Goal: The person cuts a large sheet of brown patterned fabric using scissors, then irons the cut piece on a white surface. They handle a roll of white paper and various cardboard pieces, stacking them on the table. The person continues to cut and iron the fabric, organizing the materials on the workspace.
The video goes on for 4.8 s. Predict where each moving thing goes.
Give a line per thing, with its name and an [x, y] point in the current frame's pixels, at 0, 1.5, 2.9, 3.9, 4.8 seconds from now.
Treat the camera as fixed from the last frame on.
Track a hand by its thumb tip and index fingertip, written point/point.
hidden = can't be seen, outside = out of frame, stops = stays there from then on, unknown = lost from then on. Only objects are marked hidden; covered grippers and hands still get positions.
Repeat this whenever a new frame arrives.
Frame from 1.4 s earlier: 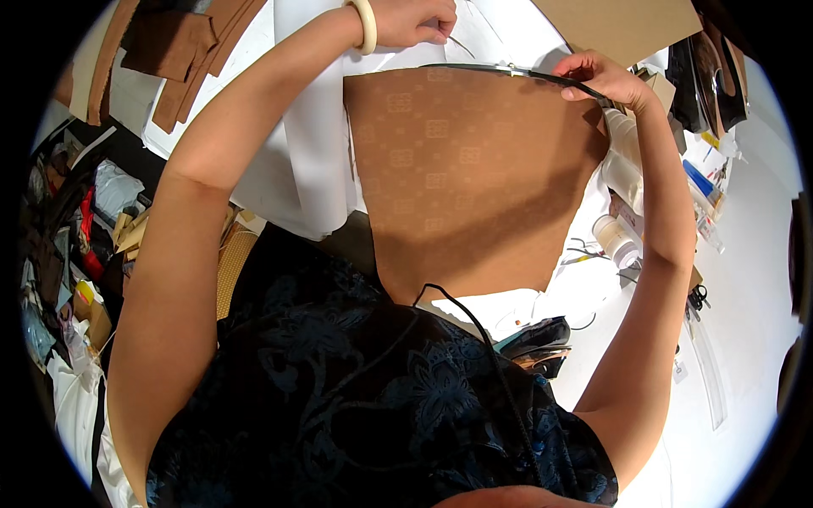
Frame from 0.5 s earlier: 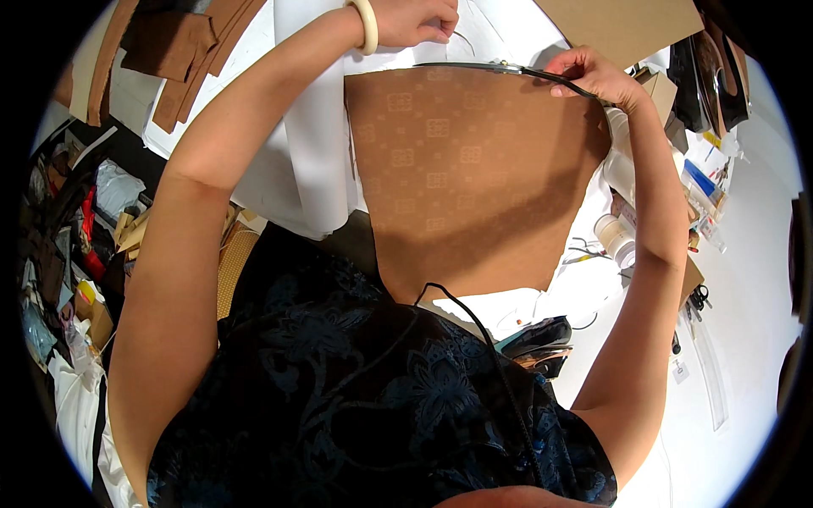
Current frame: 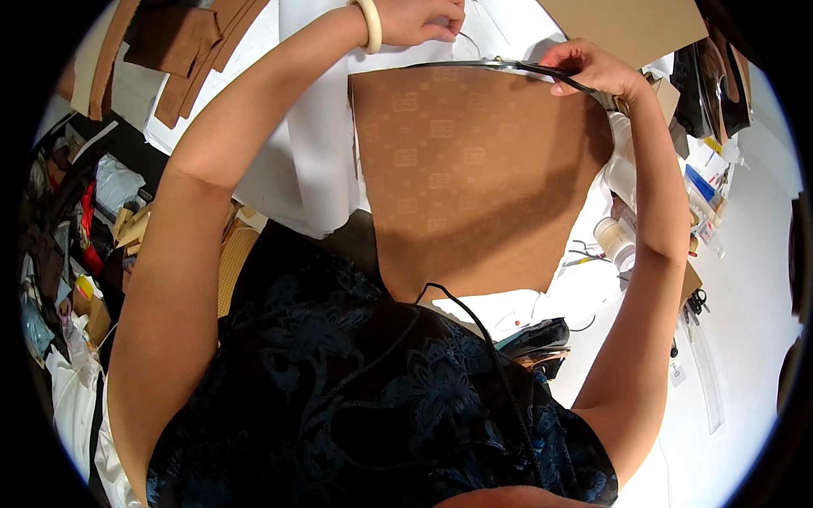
black-handled scissors: [506, 63] [502, 66] [474, 65] [453, 65] [491, 204]
roll of white paper: [319, 127] [317, 129] [316, 125] [312, 126] [275, 110]
left hand: [449, 38]/[445, 31] [447, 36]/[442, 31] [445, 34]/[442, 27] [446, 29]/[442, 21] [292, 125]/[269, 87]
right hand: [553, 94]/[545, 81] [546, 91]/[542, 80] [521, 94]/[515, 77] [499, 91]/[492, 80] [465, 227]/[484, 220]

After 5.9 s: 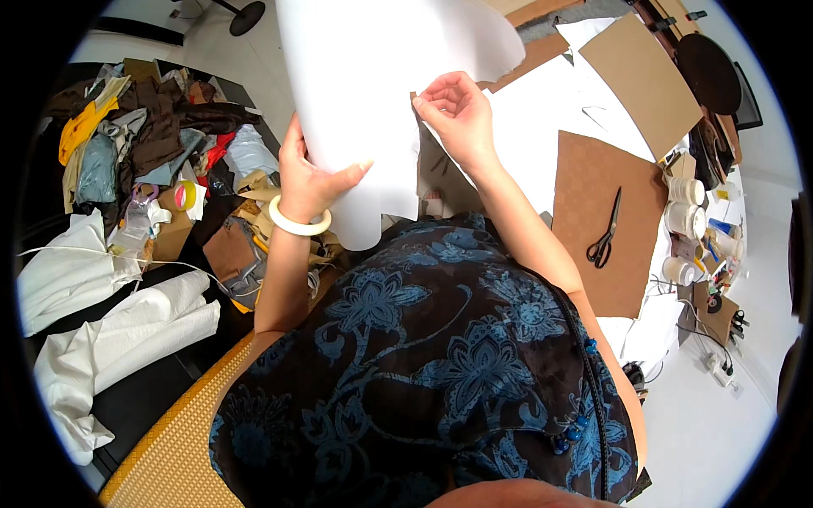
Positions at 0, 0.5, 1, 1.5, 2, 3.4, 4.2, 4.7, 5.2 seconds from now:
roll of white paper: [349, 108] [348, 112] [341, 107] [302, 114] [309, 107] [323, 108] stops
thin brown fabric scrap: [417, 121] [426, 124] [421, 127] [428, 155] hidden hidden hidden hidden hidden
left hand: [368, 160]/[335, 103] [365, 158]/[338, 102] [349, 143]/[326, 98] [303, 125]/[283, 98] [311, 126]/[291, 94] [328, 135]/[306, 97] [331, 135]/[310, 97] [329, 136]/[309, 97] [321, 136]/[300, 104]
right hand: [415, 100]/[430, 92] [424, 106]/[424, 91] [425, 114]/[428, 109] [451, 150]/[450, 149] [434, 70]/[428, 68] [426, 89]/[431, 84] [418, 77]/[411, 88] [411, 81]/[404, 84] [474, 65]/[473, 66]

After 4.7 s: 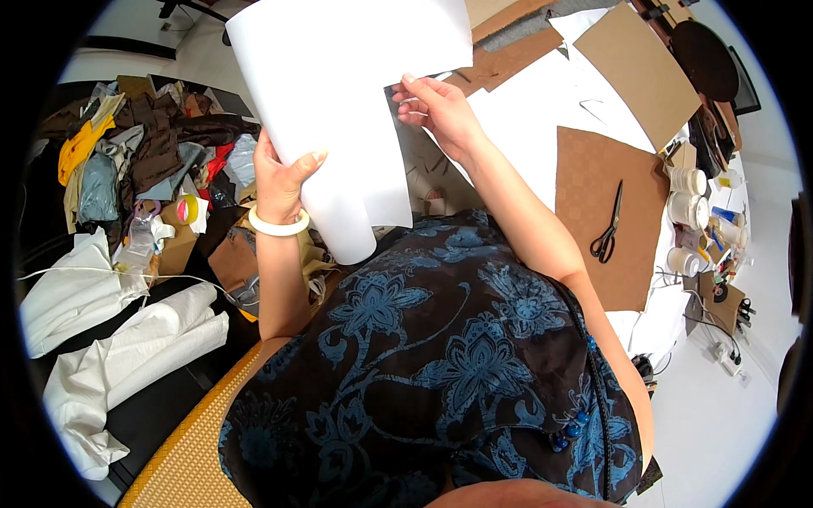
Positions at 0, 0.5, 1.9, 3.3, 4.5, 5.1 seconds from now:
black-handled scissors: [612, 225] [612, 225] [612, 225] [614, 324] [604, 339] [561, 348]
brown patterned fabric sheet: [608, 215] [608, 215] [608, 215] [621, 237] [586, 229] [589, 243]
roll of white paper: [318, 121] [316, 122] [502, 98] [513, 82] stops
left hand: [324, 150]/[301, 111] [316, 151]/[293, 118] [527, 114]/[513, 89] [551, 213]/[573, 184] [557, 283]/[552, 286] [566, 297]/[564, 298]
right hand: [404, 88]/[397, 91] [466, 67]/[466, 68] [494, 160]/[531, 151] [605, 320]/[601, 325] [584, 349]/[589, 352] [544, 364]/[538, 358]

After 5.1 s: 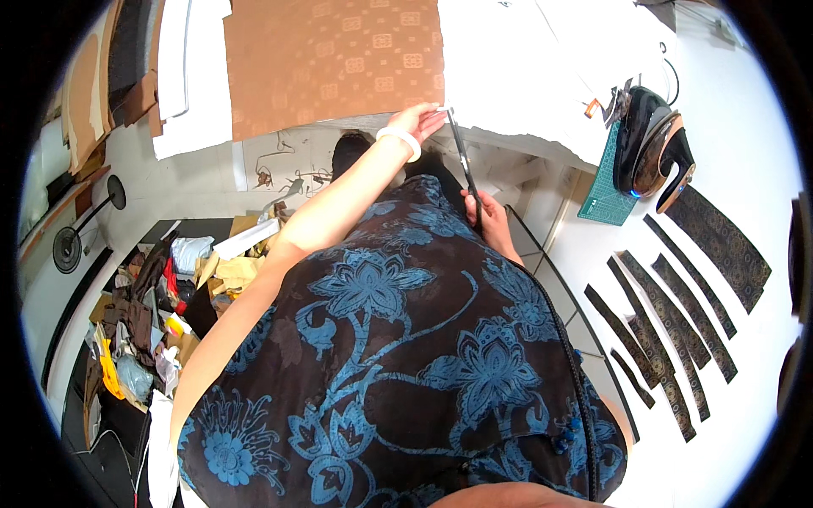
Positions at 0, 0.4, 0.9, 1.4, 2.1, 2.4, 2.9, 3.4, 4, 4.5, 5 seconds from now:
black-handled scissors: [465, 165] [457, 141] [456, 141] [457, 138] [460, 135] [460, 129] [459, 126] [459, 111] [459, 106] [458, 92] [457, 78]
left hand: [431, 102]/[436, 105] [443, 101]/[444, 101] [444, 103]/[447, 104] [445, 102]/[448, 104] [445, 100]/[440, 103] [446, 100]/[441, 101] [446, 101]/[441, 104] [447, 104]/[441, 107] [446, 107]/[440, 110] [446, 113]/[442, 116] [446, 116]/[443, 119]
right hand: [469, 198]/[463, 194] [457, 176]/[449, 176] [456, 178]/[448, 176] [455, 180]/[448, 176] [462, 165]/[454, 166] [460, 156]/[455, 157] [458, 158]/[453, 155] [458, 137]/[453, 139] [459, 133]/[454, 136] [461, 122]/[457, 131] [462, 107]/[460, 123]

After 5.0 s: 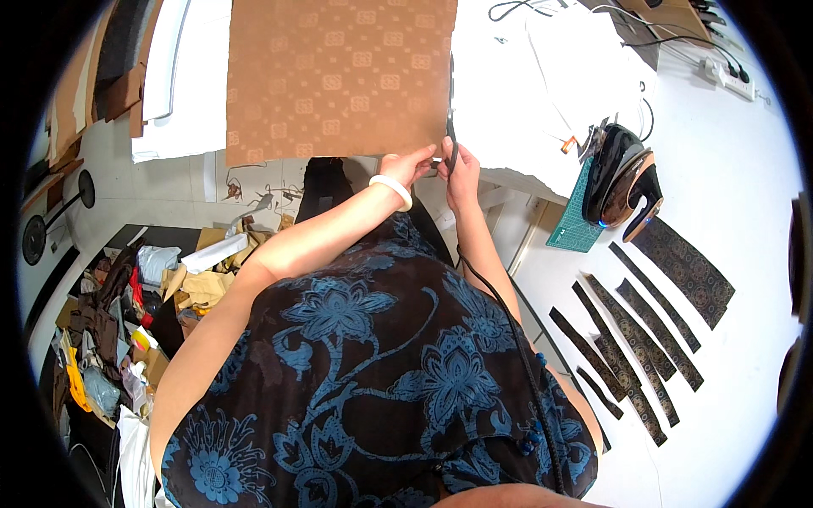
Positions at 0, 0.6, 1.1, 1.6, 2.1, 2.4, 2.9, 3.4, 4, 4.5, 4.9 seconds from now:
black-handled scissors: [451, 114] [450, 113] [450, 99] [450, 94] [450, 88] [453, 78] [452, 77] [455, 65] [459, 49] [463, 43] [466, 40]
left hand: [430, 147]/[426, 149] [430, 149]/[426, 151] [431, 155]/[425, 155] [430, 162]/[424, 161] [427, 169]/[422, 169] [427, 173]/[422, 173] [425, 175]/[421, 175] [426, 178]/[422, 178] [424, 184]/[423, 183] stops
right hand: [448, 139]/[444, 154] [446, 136]/[442, 147] [446, 119]/[436, 125] [443, 116]/[435, 119] [442, 109]/[432, 113] [446, 98]/[433, 102] [445, 93]/[433, 97] [447, 82]/[436, 85] [451, 66]/[441, 72] [455, 56]/[447, 69] [457, 52]/[450, 65]

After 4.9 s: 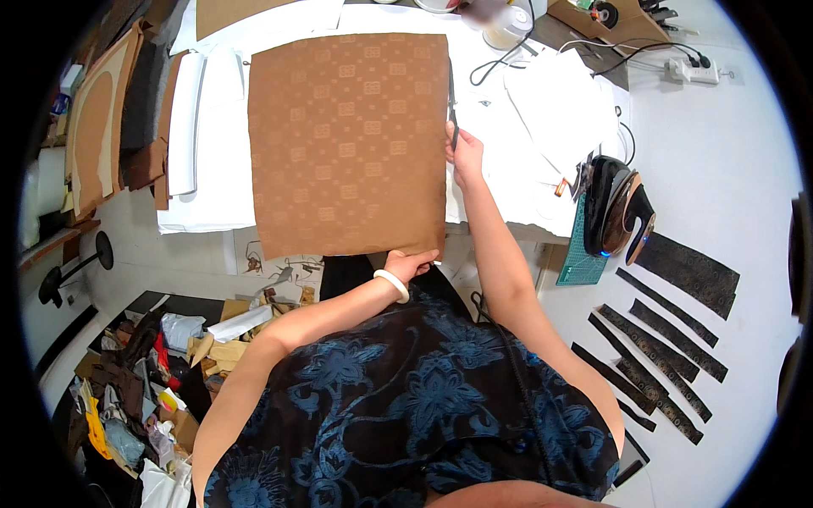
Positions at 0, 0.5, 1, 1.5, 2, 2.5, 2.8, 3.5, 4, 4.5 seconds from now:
black-handled scissors: [453, 109] [453, 91] [453, 81] [454, 82] [495, 95] [480, 123] [533, 275] [483, 169] [450, 130] [442, 125]
brown patterned fabric sheet: [348, 142] [349, 142] [348, 142] [349, 143] [345, 138] [343, 143] [338, 132] [327, 141] stops
left hand: [435, 252]/[432, 251] [434, 253]/[432, 251] [433, 253]/[430, 251] [432, 253]/[429, 252] [433, 237]/[442, 265] [354, 184]/[352, 137] [367, 148]/[341, 112] [365, 164]/[317, 133] [368, 163]/[321, 132] [377, 169]/[334, 134]
right hand: [448, 122]/[444, 135] [450, 105]/[450, 120] [451, 93]/[451, 109] [452, 96]/[449, 107] [469, 119]/[487, 122] [476, 163]/[489, 152] [518, 303]/[532, 293] [478, 203]/[478, 200] [449, 156]/[448, 168] [441, 143]/[438, 158]

